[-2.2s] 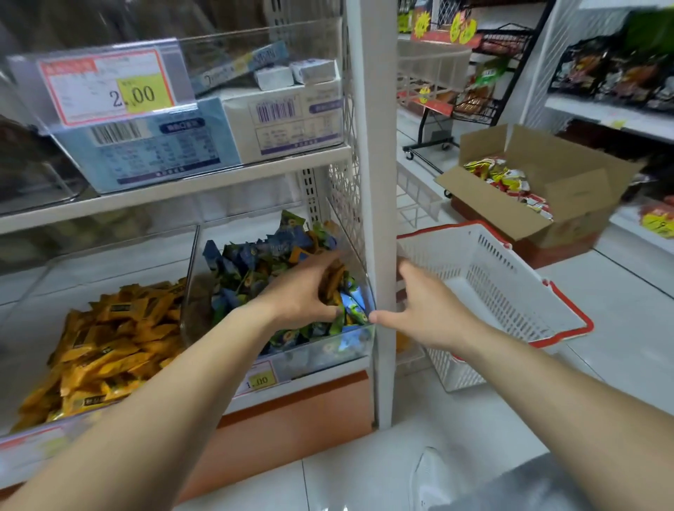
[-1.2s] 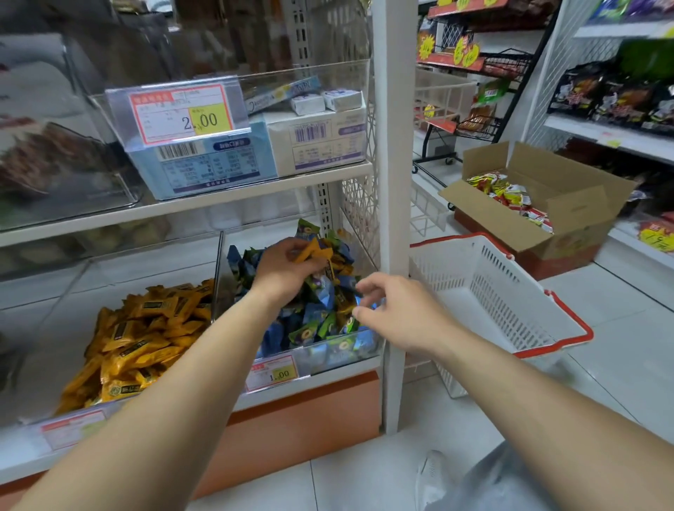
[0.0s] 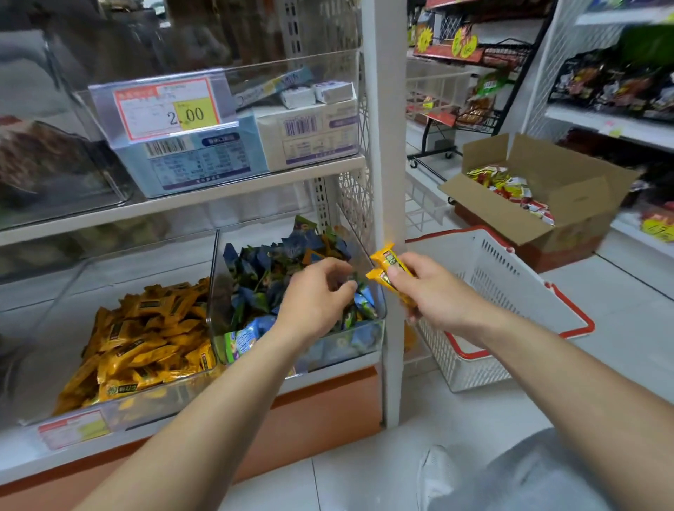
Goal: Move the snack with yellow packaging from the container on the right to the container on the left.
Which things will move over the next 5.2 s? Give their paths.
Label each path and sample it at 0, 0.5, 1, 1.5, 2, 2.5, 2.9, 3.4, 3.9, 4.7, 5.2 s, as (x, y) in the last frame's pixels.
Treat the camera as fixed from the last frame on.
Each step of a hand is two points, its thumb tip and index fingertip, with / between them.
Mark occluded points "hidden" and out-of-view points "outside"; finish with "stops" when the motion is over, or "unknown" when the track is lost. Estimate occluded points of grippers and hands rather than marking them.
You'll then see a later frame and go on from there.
bunch of yellow snack packets: (390, 270) (393, 291) (391, 293) (407, 295) (409, 296) (375, 293) (270, 266) (149, 283) hidden hidden hidden
yellow snack packet: hidden hidden hidden (349, 300) (356, 303) (340, 267) (241, 262) (118, 288) hidden hidden hidden
left hand: (356, 280)/(351, 268) (379, 304)/(365, 287) (297, 257)/(294, 247) (333, 311)/(315, 313) (364, 317)/(351, 299) (342, 264)/(336, 246) (247, 263)/(245, 253) (133, 286)/(130, 290) (228, 291)/(231, 276) (297, 309)/(296, 299) (298, 313)/(298, 301)
right hand: (385, 263)/(382, 277) (381, 297)/(386, 301) (379, 297)/(385, 303) (396, 298)/(398, 302) (397, 299)/(397, 300) (373, 291)/(367, 293) (277, 265)/(263, 263) (145, 287)/(148, 274) (276, 258)/(278, 254) (323, 315)/(322, 286) (326, 315)/(321, 281)

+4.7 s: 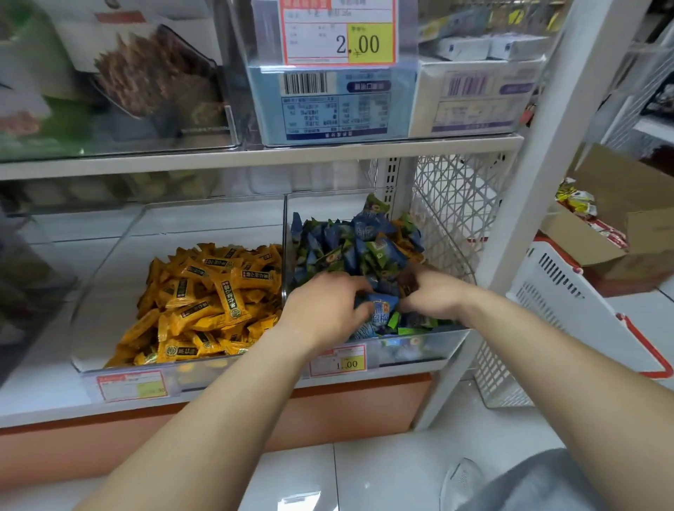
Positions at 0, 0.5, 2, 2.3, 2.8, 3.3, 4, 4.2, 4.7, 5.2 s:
left hand: (374, 299)/(370, 286) (376, 303)/(372, 289) (354, 242)/(348, 231) (345, 240)/(340, 225) (270, 246)/(257, 216) (374, 318)/(357, 324) (368, 321)/(350, 307) (370, 323)/(349, 299) (371, 320)/(344, 281) (369, 311)/(340, 272)
right hand: (395, 309)/(392, 276) (396, 309)/(391, 270) (359, 231)/(360, 227) (349, 231)/(349, 229) (367, 279)/(360, 265) (396, 308)/(405, 301) (372, 305)/(352, 288) (372, 311)/(344, 289) (362, 317)/(347, 294) (361, 283)/(363, 272)

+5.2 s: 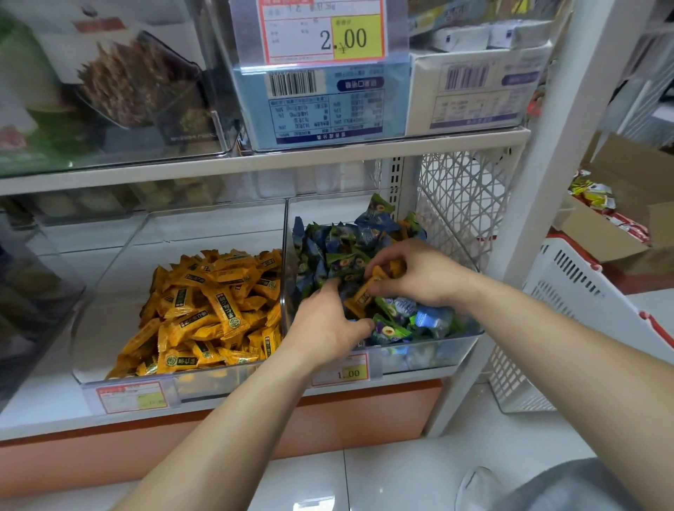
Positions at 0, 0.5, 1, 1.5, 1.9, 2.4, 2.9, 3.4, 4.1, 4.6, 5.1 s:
bunch of yellow snack packets: (365, 290) (352, 260) (367, 246) (331, 242) (229, 241) hidden hidden hidden hidden hidden hidden
bunch of yellow snack packets: hidden hidden hidden hidden hidden (371, 276) (371, 276) (373, 280) (329, 252) (335, 251) hidden
left hand: (373, 317)/(343, 277) (356, 258)/(352, 248) (349, 248)/(341, 246) (347, 233)/(347, 239) (225, 248)/(210, 229) (320, 265)/(321, 247) (369, 316)/(368, 309) (385, 287)/(381, 259) (337, 256)/(328, 240) (359, 257)/(350, 235) (253, 256)/(229, 216)
right hand: (364, 288)/(366, 277) (363, 257)/(358, 251) (375, 226)/(371, 221) (352, 252)/(336, 224) (239, 240)/(249, 221) (360, 248)/(360, 253) (399, 305)/(391, 292) (380, 259)/(373, 259) (373, 283)/(366, 277) (348, 248)/(350, 233) (395, 229)/(390, 221)

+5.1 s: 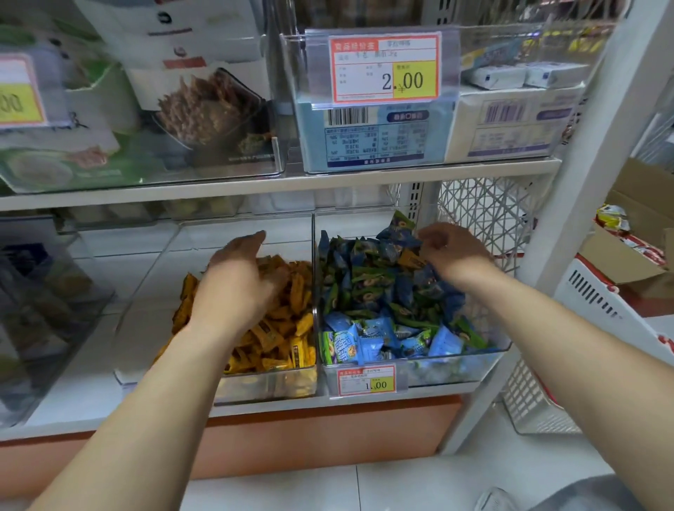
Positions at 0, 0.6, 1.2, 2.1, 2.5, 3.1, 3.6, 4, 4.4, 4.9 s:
bunch of yellow snack packets: hidden hidden hidden (364, 242) (338, 241) (287, 236) hidden hidden hidden hidden
bunch of yellow snack packets: hidden hidden hidden hidden hidden hidden hidden hidden (411, 269) (390, 251)
left hand: (286, 267)/(263, 228) (367, 301)/(360, 269) (368, 299)/(362, 273) (380, 259)/(367, 240) (343, 246)/(350, 234) (298, 242)/(286, 217) (388, 299)/(384, 263) (406, 326)/(399, 287) (406, 326)/(395, 290) (396, 259)/(373, 222)
right hand: (419, 245)/(414, 238) (393, 262)/(397, 252) (393, 280)/(407, 279) (353, 226)/(349, 229) (353, 236)/(327, 228) (337, 250)/(340, 234) (392, 274)/(396, 263) (397, 290)/(394, 271) (401, 288)/(394, 271) (385, 250)/(381, 236)

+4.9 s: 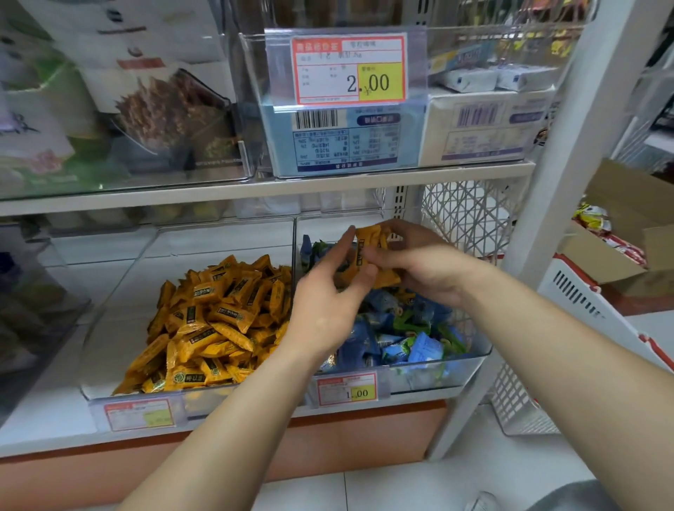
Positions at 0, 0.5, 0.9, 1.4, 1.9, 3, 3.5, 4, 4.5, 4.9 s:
bunch of yellow snack packets: (370, 256) (343, 259) (326, 253) (318, 247) hidden hidden hidden hidden hidden hidden
yellow snack packet: hidden hidden hidden hidden hidden (372, 254) (349, 254) (349, 269) (345, 270) (337, 262)
left hand: (375, 264)/(352, 226) (333, 255)/(341, 235) (308, 246)/(313, 239) (334, 254)/(329, 241) (303, 270)/(293, 238) (364, 284)/(339, 254) (354, 265)/(347, 256) (352, 277)/(344, 276) (350, 278)/(341, 274) (341, 268)/(332, 269)
right hand: (363, 255)/(361, 241) (341, 239)/(329, 249) (341, 257)/(340, 235) (337, 238)/(343, 233) (391, 299)/(393, 294) (383, 271)/(374, 252) (380, 258)/(382, 264) (351, 309)/(359, 283) (357, 310)/(364, 283) (349, 299)/(357, 253)

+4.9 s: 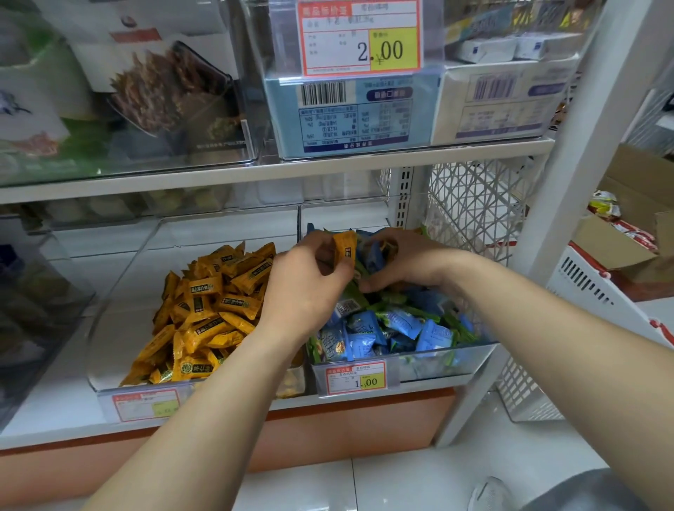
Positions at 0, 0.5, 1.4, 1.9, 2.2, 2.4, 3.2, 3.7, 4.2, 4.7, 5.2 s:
yellow snack packet: (344, 249) (322, 237) (315, 246) (268, 242) (207, 243) (213, 259) hidden hidden hidden hidden hidden
bunch of yellow snack packets: hidden (391, 259) (347, 212) (306, 226) (234, 232) (228, 234) hidden hidden hidden hidden hidden
left hand: (348, 255)/(339, 256) (326, 245)/(320, 244) (349, 256)/(327, 222) (302, 241)/(283, 221) (237, 253)/(195, 208) (231, 258)/(207, 222) (398, 297)/(390, 299) (387, 298)/(375, 266) (386, 302)/(380, 280) (390, 307)/(383, 286) (387, 295)/(384, 290)
right hand: (356, 287)/(363, 240) (374, 271)/(360, 242) (349, 216)/(341, 198) (305, 200)/(305, 218) (233, 226)/(231, 235) (240, 234)/(238, 240) (385, 272)/(380, 273) (394, 240)/(382, 249) (384, 281)/(379, 280) (378, 287)/(378, 278) (403, 255)/(399, 250)

